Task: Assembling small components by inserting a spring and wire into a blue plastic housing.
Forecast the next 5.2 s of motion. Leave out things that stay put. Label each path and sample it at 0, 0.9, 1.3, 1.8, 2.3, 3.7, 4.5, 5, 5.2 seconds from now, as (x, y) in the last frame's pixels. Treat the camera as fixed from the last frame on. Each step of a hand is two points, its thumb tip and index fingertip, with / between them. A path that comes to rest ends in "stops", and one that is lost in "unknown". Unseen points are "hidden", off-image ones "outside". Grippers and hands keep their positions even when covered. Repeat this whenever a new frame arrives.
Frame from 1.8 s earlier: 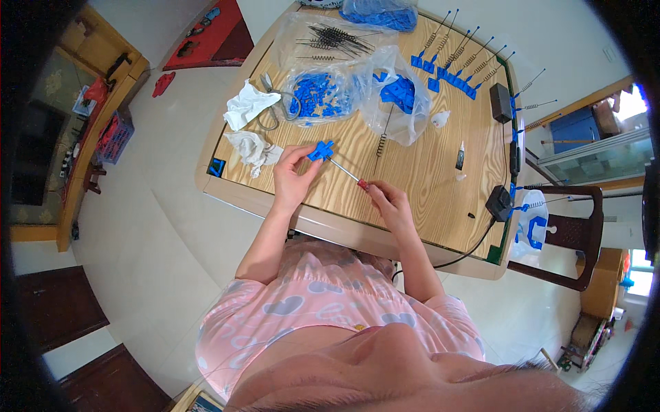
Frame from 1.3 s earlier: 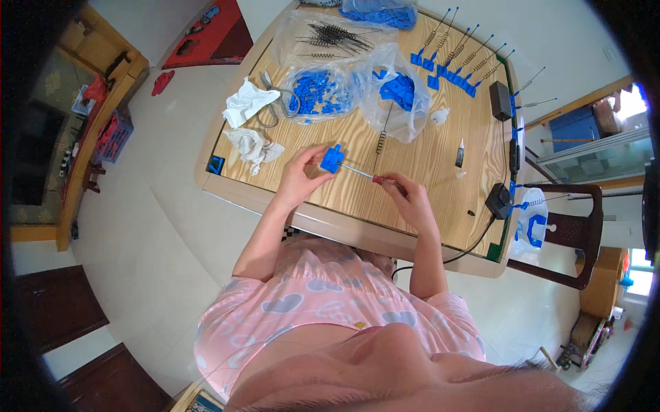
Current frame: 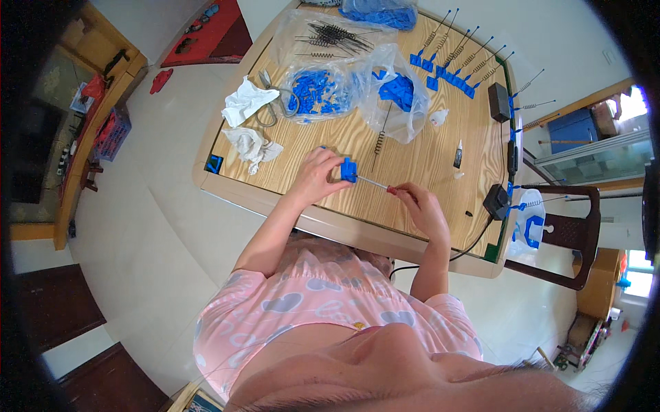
blue square plastic base: (349, 171) (340, 168) (341, 169) (339, 168) (339, 168) (344, 157) stops
red-handled screwdriver: (389, 188) (413, 174) stops
left hand: (347, 185)/(343, 162) (342, 181)/(339, 157) (340, 180)/(338, 158) (339, 180)/(339, 158) (336, 174)/(335, 155) (322, 148)/(320, 143) (321, 101)/(321, 99) (323, 101)/(324, 100) (322, 95)/(324, 91)
right hand: (399, 191)/(398, 190) (416, 175)/(421, 167) (346, 161)/(351, 154) (343, 168)/(348, 160) (344, 173)/(346, 161) (360, 145)/(361, 138) (368, 147)/(368, 141) stops

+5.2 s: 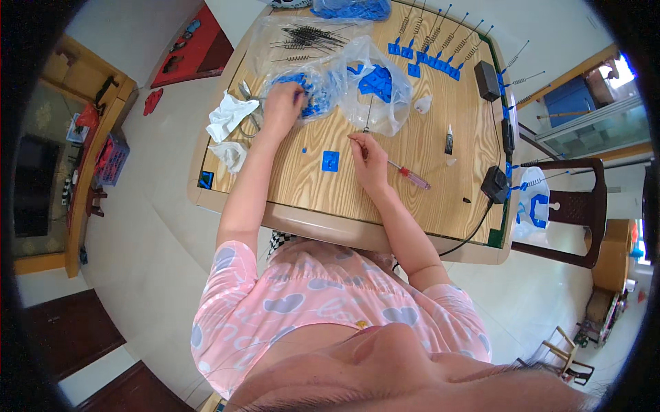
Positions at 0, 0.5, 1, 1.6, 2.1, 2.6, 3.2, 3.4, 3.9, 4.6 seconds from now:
left hand: (302, 98)/(303, 94) (315, 167)/(307, 159) (314, 171)/(310, 165) (315, 173)/(312, 166) (317, 172)/(316, 167) stops
right hand: (354, 144)/(353, 139) (328, 165)/(324, 159) (325, 172)/(324, 166) (324, 168)/(327, 162) (325, 169)/(330, 164) (329, 166)/(332, 158) (327, 171)/(331, 164) (326, 170)/(330, 163) (329, 168)/(332, 163) (346, 158)/(349, 150)

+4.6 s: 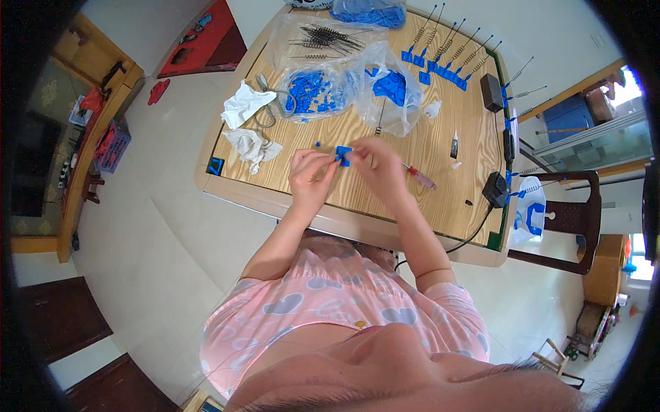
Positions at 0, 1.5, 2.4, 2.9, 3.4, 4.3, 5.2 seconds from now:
small white glue bottle: (432, 109) (323, 146) stops
tiny blue plastic cap: (338, 158) (301, 150) stops
left hand: (333, 163)/(332, 158) (297, 154)/(293, 151) (299, 155)/(295, 151) (300, 155)/(296, 150) (301, 156)/(297, 153) stops
right hand: (360, 152)/(363, 145) (339, 146)/(330, 131) stops

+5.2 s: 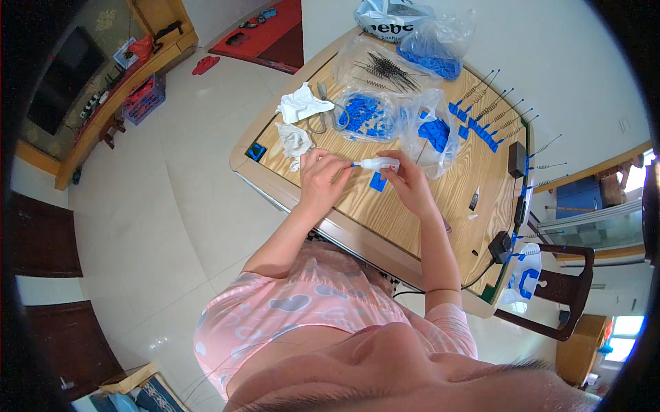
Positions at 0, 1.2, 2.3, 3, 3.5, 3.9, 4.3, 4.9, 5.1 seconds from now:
small white glue bottle: (379, 164) hidden (381, 165) (381, 165) (395, 158) (457, 169) (458, 182) stops

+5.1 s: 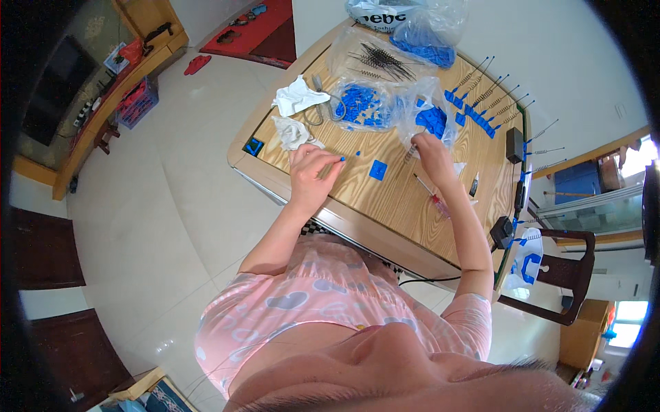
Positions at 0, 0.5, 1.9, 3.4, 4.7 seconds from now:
black coiled spring wire: (412, 149) (417, 134) (397, 133) (391, 132) (382, 126)
left hand: (340, 163)/(337, 161) (345, 164)/(342, 160) (352, 169)/(350, 163) stops
right hand: (418, 151)/(414, 142) (410, 141)/(411, 138) (372, 154)/(372, 149) (368, 152)/(379, 148) (364, 151)/(372, 143)

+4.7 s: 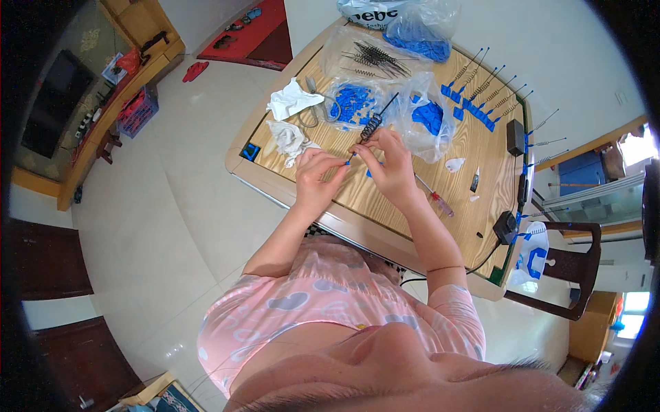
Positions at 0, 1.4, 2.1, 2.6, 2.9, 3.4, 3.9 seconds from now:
black coiled spring wire: (372, 126) (377, 128) (364, 135) (356, 149) (357, 155) (356, 162) (356, 165)
left hand: (347, 169)/(342, 164) (346, 169)/(343, 164) (340, 166)/(342, 158) (333, 180)/(342, 170) (332, 184)/(342, 174) stops
right hand: (357, 152)/(365, 144) (358, 153)/(368, 144) (354, 150)/(362, 145) (350, 161)/(356, 158) (350, 167)/(356, 165) (349, 170)/(355, 168) (349, 173)/(356, 172)

